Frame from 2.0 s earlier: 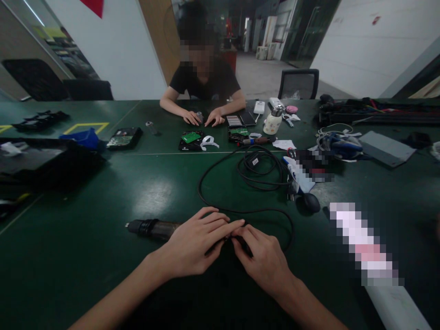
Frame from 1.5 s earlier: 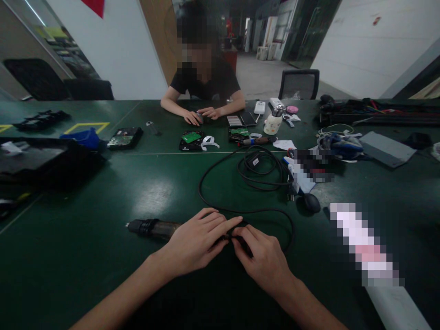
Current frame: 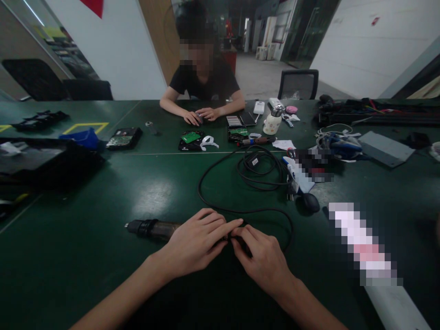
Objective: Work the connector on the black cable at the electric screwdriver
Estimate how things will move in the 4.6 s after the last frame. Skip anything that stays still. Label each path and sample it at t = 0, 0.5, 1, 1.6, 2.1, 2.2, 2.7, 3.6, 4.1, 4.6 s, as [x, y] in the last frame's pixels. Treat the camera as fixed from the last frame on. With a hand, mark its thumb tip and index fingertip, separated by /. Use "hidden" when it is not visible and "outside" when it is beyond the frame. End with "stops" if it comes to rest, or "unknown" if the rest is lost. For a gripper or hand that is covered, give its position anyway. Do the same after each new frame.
black electric screwdriver: [170, 231] [170, 231] [170, 231] [170, 231] [170, 231] [170, 231] [170, 232] [169, 232] [129, 231] [29, 241]
black cable with connector: [231, 212] [231, 212] [231, 211] [231, 211] [231, 211] [231, 211] [231, 211] [231, 211] [219, 211] [172, 199]
left hand: [225, 243]/[242, 220] [225, 244]/[242, 224] [226, 244]/[242, 223] [225, 243]/[243, 223] [226, 240]/[242, 220] [227, 242]/[242, 220] [226, 241]/[243, 221] [229, 241]/[233, 229] [177, 236]/[190, 228] [102, 213]/[109, 200]
right hand: [237, 239]/[233, 238] [237, 239]/[234, 238] [238, 239]/[234, 238] [237, 239]/[234, 238] [238, 239]/[233, 238] [238, 239]/[233, 237] [238, 239]/[234, 238] [236, 239]/[231, 237] [247, 237]/[239, 231] [245, 236]/[237, 237]

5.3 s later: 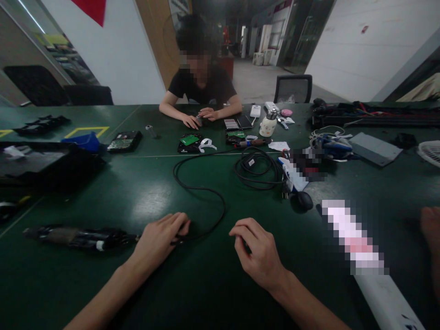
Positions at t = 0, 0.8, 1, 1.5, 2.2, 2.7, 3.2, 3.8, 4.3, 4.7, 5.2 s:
black electric screwdriver: [77, 238] [145, 237] [140, 235] [173, 222] [178, 221] stops
black cable with connector: [210, 190] [225, 203] [225, 204] [228, 205] stops
left hand: [174, 232]/[182, 229] [198, 254]/[213, 238] [181, 253]/[189, 235] [220, 230]/[223, 223] [223, 231]/[228, 223] stops
right hand: [240, 234]/[231, 235] [228, 244]/[226, 235] [226, 246]/[224, 232] [237, 230]/[232, 231] [239, 230]/[235, 227] [243, 226]/[237, 233] [240, 229]/[233, 223] [240, 228]/[234, 226] stops

